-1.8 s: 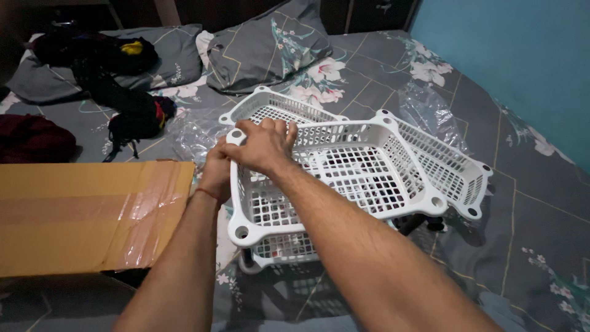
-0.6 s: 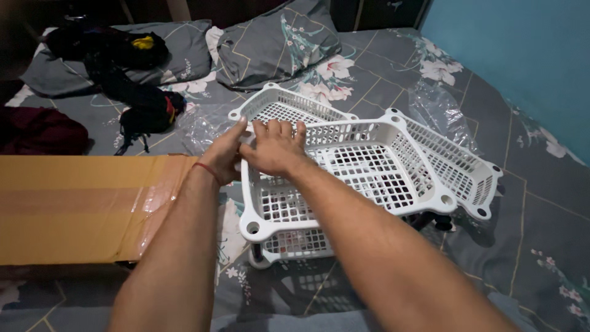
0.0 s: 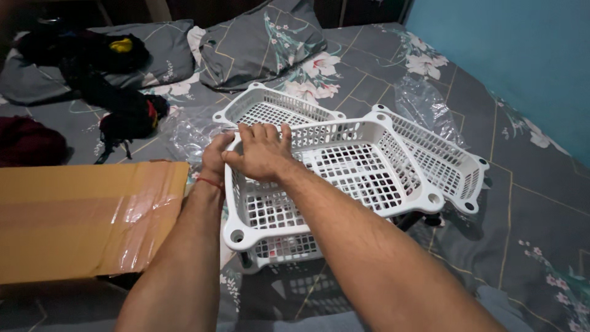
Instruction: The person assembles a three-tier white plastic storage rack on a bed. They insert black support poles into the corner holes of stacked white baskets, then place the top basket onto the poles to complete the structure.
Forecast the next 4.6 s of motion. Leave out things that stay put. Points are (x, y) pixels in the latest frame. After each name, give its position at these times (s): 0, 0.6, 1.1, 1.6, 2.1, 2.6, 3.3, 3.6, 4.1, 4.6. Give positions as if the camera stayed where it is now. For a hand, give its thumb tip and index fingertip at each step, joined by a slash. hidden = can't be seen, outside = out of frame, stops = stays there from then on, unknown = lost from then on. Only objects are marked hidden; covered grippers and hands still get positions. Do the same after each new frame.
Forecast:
white two-tier basket rack with black poles: (330, 189) (321, 187) (316, 188) (296, 194) (281, 199) (280, 206) (283, 205) (282, 204) (287, 206) (287, 204)
left hand: (228, 135)/(239, 134) (229, 129)/(221, 127) (343, 130)/(337, 118) (367, 122)/(333, 135) (372, 127)/(353, 121) (372, 132)/(352, 129) (383, 126)/(358, 137) (374, 125)/(352, 117) (375, 174)/(358, 159) (370, 176)/(359, 162)
right hand: (226, 156)/(244, 125) (277, 131)/(283, 113) (354, 126)/(371, 114) (377, 126)/(363, 123) (363, 142)/(345, 150) (360, 144)/(343, 150) (357, 144)/(341, 149) (365, 157)/(350, 157) (391, 208)/(394, 202) (387, 215)/(390, 211)

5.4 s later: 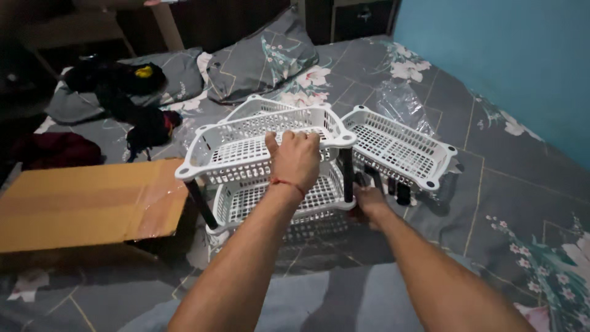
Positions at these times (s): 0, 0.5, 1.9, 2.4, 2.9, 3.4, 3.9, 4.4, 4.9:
white two-tier basket rack with black poles: (272, 171) (268, 157) (270, 157) (272, 157) (278, 186) stops
short black plastic leg: hidden hidden hidden hidden (386, 180) (411, 152) (417, 109) (350, 138) (333, 130)
short black plastic leg: hidden hidden hidden hidden hidden hidden (397, 124) (366, 131) (333, 139)
left hand: (310, 151)/(315, 147) (311, 184)/(313, 184) (312, 182)/(313, 181) (314, 184)/(316, 182) (338, 225)/(332, 221) (415, 165)/(403, 145) (405, 133)/(387, 121) (361, 144)/(350, 137) (338, 147)/(322, 137)
right hand: (344, 205)/(354, 191) (352, 169)/(348, 180) (394, 190)/(396, 188) (400, 186)/(399, 181) (395, 176)/(400, 172) (413, 145)/(413, 146) (401, 105)/(398, 111) (346, 104)/(359, 126) (316, 107)/(323, 126)

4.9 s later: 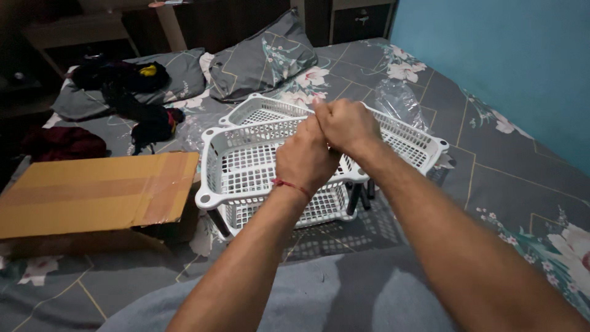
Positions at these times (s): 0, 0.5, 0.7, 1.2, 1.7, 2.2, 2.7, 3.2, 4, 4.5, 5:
white two-tier basket rack with black poles: (277, 175) (277, 175) (277, 175) (275, 166) (280, 160) (273, 141) (274, 142) stops
short black plastic leg: (331, 122) (313, 114) (330, 116) (396, 111) (362, 143) (357, 179) (348, 168) (350, 171) stops
short black plastic leg: (332, 130) (300, 137) (300, 143) (319, 157) (310, 157) (303, 157) hidden hidden hidden hidden hidden
left hand: (336, 138)/(321, 129) (322, 144)/(304, 135) (318, 153)/(303, 148) (310, 157)/(310, 154) (321, 193)/(320, 191) (296, 159)/(296, 154) (327, 173)/(325, 164) (333, 167)/(331, 158) (326, 165)/(327, 156) (335, 169)/(339, 156) (337, 174)/(339, 162)
right hand: (316, 101)/(322, 119) (305, 114)/(315, 97) (338, 91)/(344, 89) (387, 101)/(387, 104) (355, 135)/(351, 138) (353, 180)/(366, 171) (341, 171)/(352, 164) (348, 175)/(355, 167) (351, 181)/(355, 176) (348, 177)/(350, 174) (349, 176)/(351, 176)

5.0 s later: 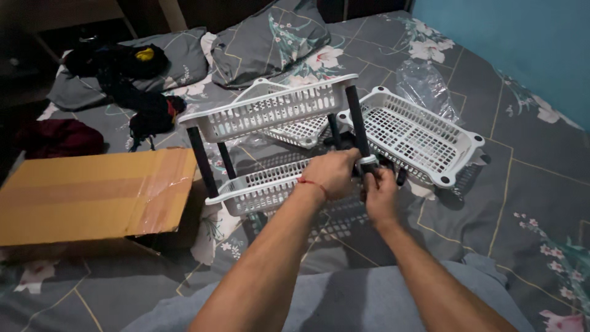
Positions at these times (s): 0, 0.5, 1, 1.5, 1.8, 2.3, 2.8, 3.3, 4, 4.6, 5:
white two-tier basket rack with black poles: (281, 146) (281, 160) (290, 176) (284, 178) (284, 178) (284, 178) (284, 178) (284, 178) (284, 163) (297, 150) (296, 150)
short black plastic leg: (369, 172) (368, 194) (362, 215) hidden hidden hidden hidden (361, 227) (370, 197) (394, 145) (396, 146)
short black plastic leg: hidden hidden hidden (340, 231) (338, 228) (337, 210) (346, 229) (326, 224) (337, 179) (302, 226) (268, 223)
short black plastic leg: hidden hidden hidden (323, 200) (322, 203) (312, 195) (310, 210) (244, 233) (212, 207) (221, 164) (221, 168)
left hand: (355, 175)/(357, 160) (349, 194)/(354, 179) (353, 223)/(354, 200) (345, 197)/(329, 195) (324, 194)/(338, 206) (325, 184)/(326, 188) (335, 222)/(307, 213) (253, 234)/(238, 227) (226, 200)/(213, 200) (238, 158)/(227, 157) (240, 161)/(232, 161)
right hand: (366, 173)/(369, 173) (366, 180)/(361, 179) (371, 213)/(372, 203) (345, 218)/(336, 211) (346, 214)/(330, 226) (334, 218)/(324, 218) (331, 232)/(335, 212) (320, 231)/(327, 215) (327, 177)/(325, 179) (292, 229)/(300, 217) (257, 226)/(273, 215)

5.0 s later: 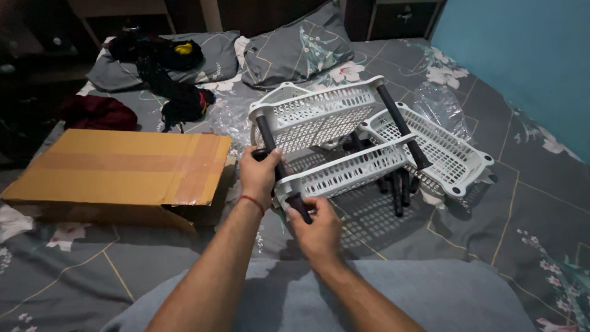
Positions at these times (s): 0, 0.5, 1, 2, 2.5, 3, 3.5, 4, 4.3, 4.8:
short black plastic leg: (300, 207) (294, 197) (316, 204) (297, 202) (297, 201) (299, 201) (302, 204) stops
short black plastic leg: (260, 155) (263, 157) (262, 156) (267, 156) (267, 158) stops
left hand: (278, 151)/(269, 151) (282, 154)/(272, 154) (281, 151)/(270, 150) (285, 151)/(277, 153) (285, 154)/(276, 154) (289, 154)/(281, 155) stops
right hand: (290, 209)/(305, 202) (285, 198)/(301, 192) (310, 202)/(323, 191) (291, 208)/(303, 203) (291, 205)/(302, 201) (292, 207)/(318, 195) (291, 208)/(312, 192) (321, 210)/(307, 221) (320, 210)/(306, 221) (337, 210)/(363, 202)

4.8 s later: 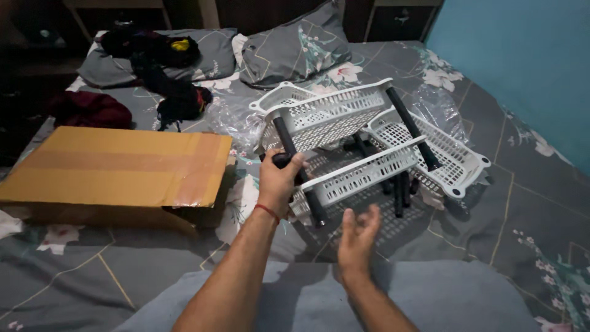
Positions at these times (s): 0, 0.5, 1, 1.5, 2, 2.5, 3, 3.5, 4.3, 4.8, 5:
white two-tier basket rack with black poles: (339, 146) (349, 141) (354, 78) (314, 131) (316, 157) (316, 159) (314, 156) stops
short black plastic leg: (429, 156) (436, 153) (427, 164) (337, 195) (257, 223) stops
short black plastic leg: (314, 208) (319, 176) (325, 135) (350, 176) (374, 215) stops
short black plastic leg: hidden (299, 191) hidden hidden hidden (367, 193) (402, 192) (408, 188) (394, 180) stops
short black plastic leg: (280, 160) (293, 157) (249, 135) (327, 164) (331, 168) (355, 167) (360, 144) (379, 154) (380, 160) (383, 165) (385, 166)
left hand: (300, 159)/(291, 158) (317, 161)/(313, 160) (267, 142)/(257, 106) (317, 170)/(317, 159) (340, 173)/(332, 158) (375, 162)/(370, 170) (374, 150)/(363, 148) (379, 164)/(372, 156) (385, 181)/(379, 163) (389, 182)/(385, 165) (387, 177)/(382, 166)
right hand: (347, 213)/(372, 205) (326, 182)/(334, 152) (420, 134)/(417, 117) (397, 176)/(398, 167) (394, 182)/(419, 159) (362, 205)/(374, 183) (394, 199)/(408, 183) (400, 189)/(414, 187) (387, 181)/(398, 178) (388, 180)/(395, 179) (386, 179)/(393, 178)

